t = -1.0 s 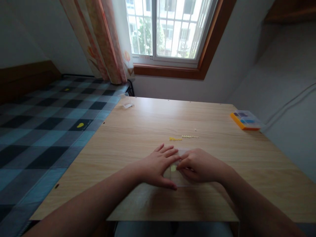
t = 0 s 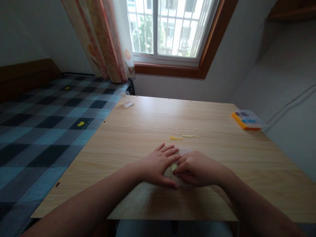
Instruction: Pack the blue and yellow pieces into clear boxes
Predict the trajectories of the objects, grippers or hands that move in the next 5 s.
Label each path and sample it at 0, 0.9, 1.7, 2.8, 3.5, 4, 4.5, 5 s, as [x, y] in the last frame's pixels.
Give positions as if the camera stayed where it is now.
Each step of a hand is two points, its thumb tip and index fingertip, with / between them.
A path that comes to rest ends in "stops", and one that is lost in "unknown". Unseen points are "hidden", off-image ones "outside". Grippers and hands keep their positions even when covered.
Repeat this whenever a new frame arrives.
pale yellow bead: hidden hidden [196, 128] [186, 169] [179, 172] stops
right hand: [182, 176]/[185, 182] [204, 128]/[199, 126] [198, 128]/[195, 129] [191, 168]/[188, 171] [187, 172]/[187, 180] [187, 174]/[189, 182] stops

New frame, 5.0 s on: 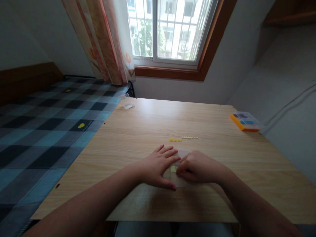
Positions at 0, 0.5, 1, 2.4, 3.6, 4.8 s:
small bunch of pale yellow beads: [184, 137] [184, 137] [184, 137] [182, 136] [185, 133] [204, 131]
right hand: [184, 174]/[189, 182] [183, 176]/[185, 184] [183, 173]/[182, 179] [186, 133]/[181, 133] [190, 131]/[184, 132] [205, 130]/[203, 130]

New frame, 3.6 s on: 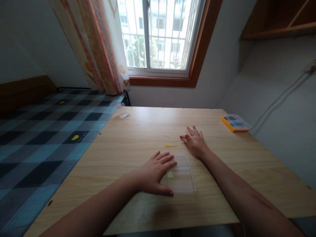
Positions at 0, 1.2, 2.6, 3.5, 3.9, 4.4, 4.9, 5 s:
small bunch of pale yellow beads: [181, 138] [199, 135] [175, 174] [173, 175] [174, 174] hidden hidden hidden
right hand: [185, 136]/[180, 137] [199, 134]/[198, 134] [183, 175]/[186, 182] [181, 176]/[187, 183] [183, 176]/[188, 184] [191, 135]/[188, 137] [193, 135]/[192, 135] [191, 135]/[191, 136]

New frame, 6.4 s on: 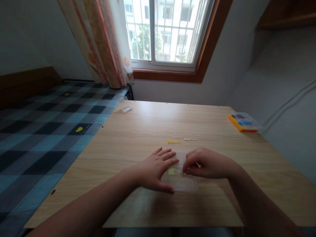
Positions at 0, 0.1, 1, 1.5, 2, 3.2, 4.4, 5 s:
pale yellow bead: [184, 172] [181, 176] [178, 174] [177, 174] [175, 172] [175, 172] [175, 168] [175, 168]
left hand: [172, 195]/[179, 161] [173, 195]/[179, 161] [173, 198]/[179, 162] [174, 192]/[175, 168] [171, 191]/[175, 166] [171, 190]/[175, 165] [166, 183]/[166, 181] [166, 182]/[167, 180]
right hand: [189, 169]/[185, 174] [188, 177]/[184, 184] [183, 175]/[185, 181] [182, 174]/[185, 180] [182, 173]/[180, 177] [181, 173]/[180, 177] [181, 170]/[180, 174] [182, 170]/[179, 172]

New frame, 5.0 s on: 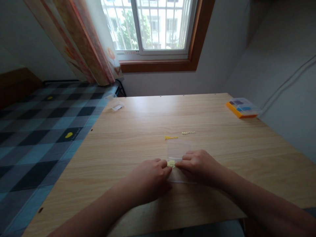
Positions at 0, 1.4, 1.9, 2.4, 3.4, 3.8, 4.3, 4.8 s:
pale yellow bead: hidden hidden hidden hidden [183, 132] [182, 134] [187, 133] [189, 134]
left hand: [166, 182]/[167, 179] [166, 185]/[170, 179] [166, 185]/[171, 177] [168, 187]/[169, 179] [175, 184]/[170, 174] [171, 187]/[172, 165] stops
right hand: [182, 166]/[179, 169] [181, 167]/[179, 172] [180, 167]/[178, 171] [181, 168]/[180, 173] [189, 135]/[183, 131] [187, 137]/[182, 135] [189, 135]/[187, 135] [190, 136]/[188, 136]

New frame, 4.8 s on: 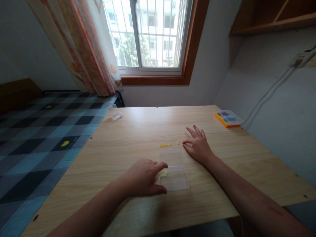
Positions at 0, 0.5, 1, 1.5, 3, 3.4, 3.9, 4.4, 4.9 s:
pale yellow bead: [183, 142] [172, 177] [171, 175] [169, 175] [169, 178] [169, 178] [168, 177] hidden hidden
right hand: [184, 144]/[182, 144] [176, 177]/[176, 182] [174, 176]/[174, 180] [173, 176]/[171, 179] [174, 178]/[174, 183] [173, 178]/[173, 182] [174, 179]/[176, 183] [188, 141]/[185, 140] [184, 147]/[183, 148]

